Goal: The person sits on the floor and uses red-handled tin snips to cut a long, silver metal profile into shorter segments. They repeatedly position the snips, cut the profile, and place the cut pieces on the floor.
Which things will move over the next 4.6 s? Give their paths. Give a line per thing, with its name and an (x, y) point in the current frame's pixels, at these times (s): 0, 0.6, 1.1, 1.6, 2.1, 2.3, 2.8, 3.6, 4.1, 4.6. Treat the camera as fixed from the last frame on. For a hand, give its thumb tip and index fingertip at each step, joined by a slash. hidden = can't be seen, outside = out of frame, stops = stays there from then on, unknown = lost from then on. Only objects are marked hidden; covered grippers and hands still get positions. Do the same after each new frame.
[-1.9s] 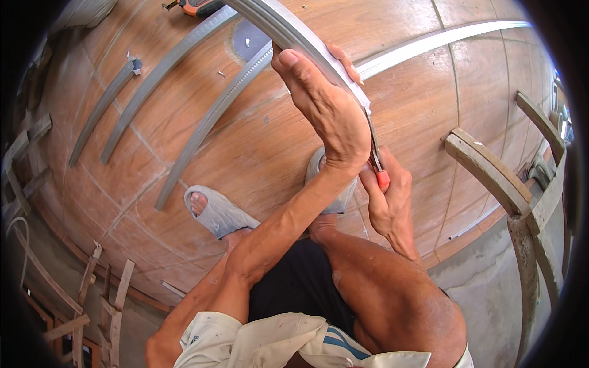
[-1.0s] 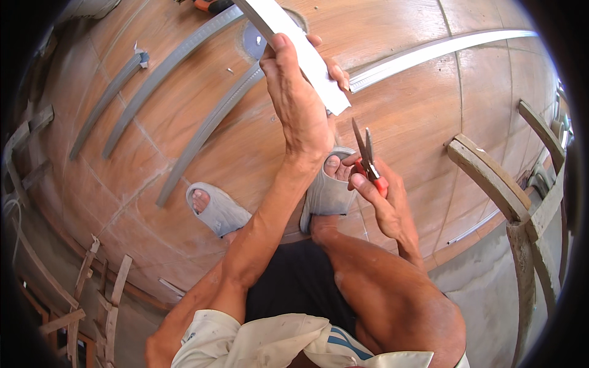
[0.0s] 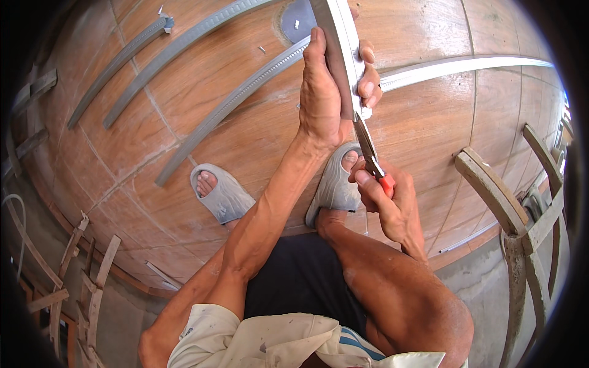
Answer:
silver metal profile: (339, 41) (342, 43) (346, 45) (362, 46) (364, 22) (364, 24) (365, 26) (359, 24) (356, 43) (336, 42)
red-handled tin snips: (373, 164) (373, 164) (374, 165) (383, 165) (403, 165) (404, 164) (404, 163) (396, 162) (384, 167) (375, 160)
left hand: (311, 28)/(361, 24) (310, 25)/(364, 27) (310, 26)/(364, 40) (327, 8)/(363, 12) (379, 25)/(376, 28) (385, 30)/(378, 31) (389, 35)/(381, 35) (379, 34)/(375, 34) (335, 17)/(363, 26) (311, 21)/(353, 26)
right hand: (360, 174)/(359, 183) (360, 174)/(364, 178) (362, 173)/(364, 177) (364, 173)/(363, 170) (387, 167)/(383, 165) (389, 166)/(384, 166) (388, 165)/(383, 167) (379, 168)/(372, 174) (372, 176)/(365, 165) (362, 170)/(360, 169)

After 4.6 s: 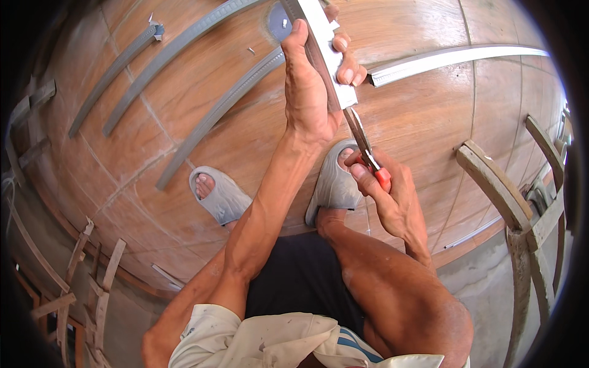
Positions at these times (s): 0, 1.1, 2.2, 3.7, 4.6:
silver metal profile: (320, 39) (322, 40) (320, 19) (317, 21) (323, 39)
red-handled tin snips: (369, 157) (360, 154) (384, 157) (382, 156) (377, 161)
left hand: (292, 19)/(338, 20) (295, 17)/(340, 13) (334, 17)/(345, 24) (335, 23)/(342, 27) (297, 17)/(327, 10)
right hand: (355, 168)/(355, 167) (346, 162)/(358, 181) (371, 158)/(363, 164) (367, 160)/(363, 164) (362, 168)/(355, 158)

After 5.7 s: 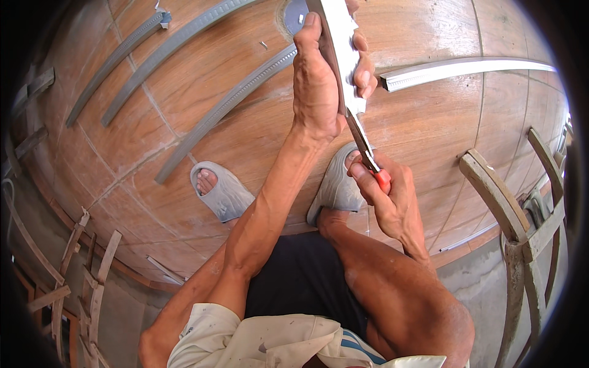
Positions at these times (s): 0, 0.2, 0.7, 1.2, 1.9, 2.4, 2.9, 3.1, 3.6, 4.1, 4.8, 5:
silver metal profile: (339, 39) (339, 39) (344, 41) (354, 18) (354, 22) (352, 22) (351, 23) (349, 22) (368, 45) (363, 33) (395, 27) (409, 13)
red-handled tin snips: (369, 159) (369, 159) (369, 161) (399, 165) (399, 160) (399, 160) (397, 160) (395, 160) (395, 175) (456, 163) (502, 161) (526, 162)
left hand: (307, 12)/(351, 11) (306, 11)/(351, 9) (308, 8)/(352, 16) (372, 14)/(374, 30) (380, 23)/(371, 29) (380, 25)/(370, 28) (376, 28)/(372, 32) (375, 29)/(371, 29) (342, 13)/(376, 19) (337, 16)/(392, 27) (373, 17)/(372, 11) (433, 73)/(369, 8)
right hand: (356, 168)/(363, 180) (355, 167)/(363, 180) (356, 169)/(354, 170) (387, 167)/(377, 169) (384, 162)/(378, 163) (385, 162)/(379, 165) (384, 159)/(378, 171) (381, 161)/(375, 173) (380, 180)/(383, 162) (391, 144)/(426, 116) (421, 124)/(460, 97) (441, 116)/(483, 90)

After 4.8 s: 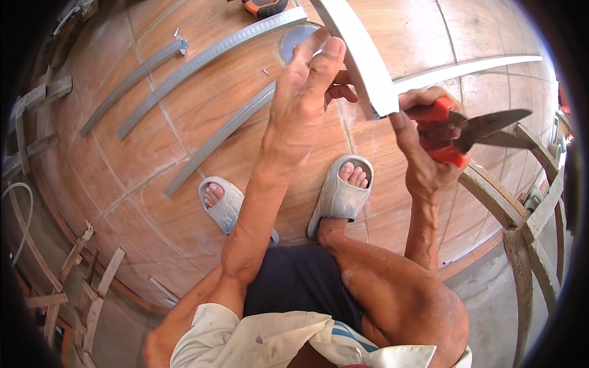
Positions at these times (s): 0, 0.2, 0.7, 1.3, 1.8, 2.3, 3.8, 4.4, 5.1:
silver metal profile: (357, 46) (364, 34) (356, 19) (341, 13) (336, 8) (347, 10) (310, 18) (343, 27) outside
red-handled tin snips: (463, 132) (483, 124) (476, 126) (465, 90) (462, 85) (470, 71) (446, 125) (464, 131) (528, 162)
left hand: (335, 41)/(344, 37) (374, 67)/(338, 36) (379, 111)/(370, 85) (354, 99)/(350, 84) (338, 96)/(329, 78) (354, 108)/(348, 88) (342, 64)/(328, 52) (381, 67)/(306, 24) (440, 109)/(462, 49)
right hand: (389, 117)/(416, 89) (401, 105)/(430, 78) (404, 104)/(428, 82) (400, 102)/(411, 70) (383, 94)/(400, 64) (398, 100)/(419, 70) (380, 113)/(403, 81) (411, 117)/(427, 97) (508, 149)/(506, 120)

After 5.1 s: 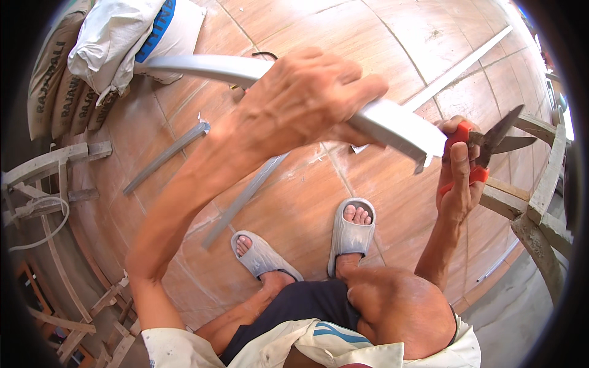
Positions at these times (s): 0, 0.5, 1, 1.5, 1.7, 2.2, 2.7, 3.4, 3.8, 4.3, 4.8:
silver metal profile: (294, 85) (176, 201) (200, 217) (202, 223) (205, 223) (215, 226) (224, 221) (222, 210) (238, 208) (238, 211) (237, 216)
red-handled tin snips: (481, 147) (343, 181) (316, 198) (316, 205) (332, 185) (298, 182) (318, 187) (337, 171) (330, 161) (313, 191) (315, 194)
left hand: (371, 144)/(370, 93) (235, 215)/(214, 179) (229, 230)/(214, 197) (231, 238)/(217, 208) (233, 236)/(220, 207) (248, 244)/(239, 214) (250, 246)/(244, 213) (250, 211)/(240, 186) (262, 211)/(248, 187) (263, 193)/(262, 185) (262, 200)/(266, 171)
right hand: (451, 147)/(451, 122) (345, 196)/(343, 162) (344, 198)/(320, 167) (325, 212)/(315, 191) (304, 215)/(307, 188) (281, 220)/(281, 201) (282, 216)/(284, 196) (307, 185)/(311, 165) (292, 183)/(300, 161) (304, 204)/(304, 196) (305, 210)/(309, 208)

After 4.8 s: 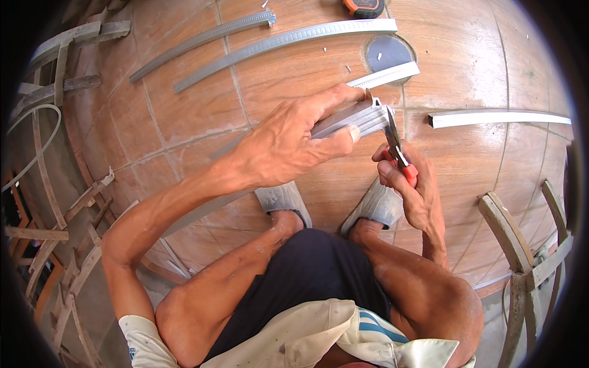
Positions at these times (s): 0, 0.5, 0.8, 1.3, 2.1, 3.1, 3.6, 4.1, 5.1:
silver metal profile: (299, 143) (303, 143) (301, 142) (302, 143) (289, 157) (297, 157) (295, 161) stops
red-handled tin snips: (397, 153) (398, 155) (396, 154) (395, 154) (421, 147) (388, 157) (393, 157) (386, 158) (411, 149)
left hand: (354, 138)/(356, 100) (352, 139)/(355, 102) (351, 138)/(353, 100) (347, 137)/(354, 98) (348, 117)/(349, 93) (352, 151)/(352, 119) (357, 154)/(356, 122) (350, 152)/(351, 122) (345, 156)/(350, 124)
right hand: (381, 166)/(379, 164) (383, 171)/(379, 165) (382, 168)/(383, 169) (383, 165)/(387, 164) (397, 148)/(395, 133) (379, 168)/(377, 159) (383, 168)/(384, 166) (381, 168)/(383, 166) (389, 154)/(388, 149)

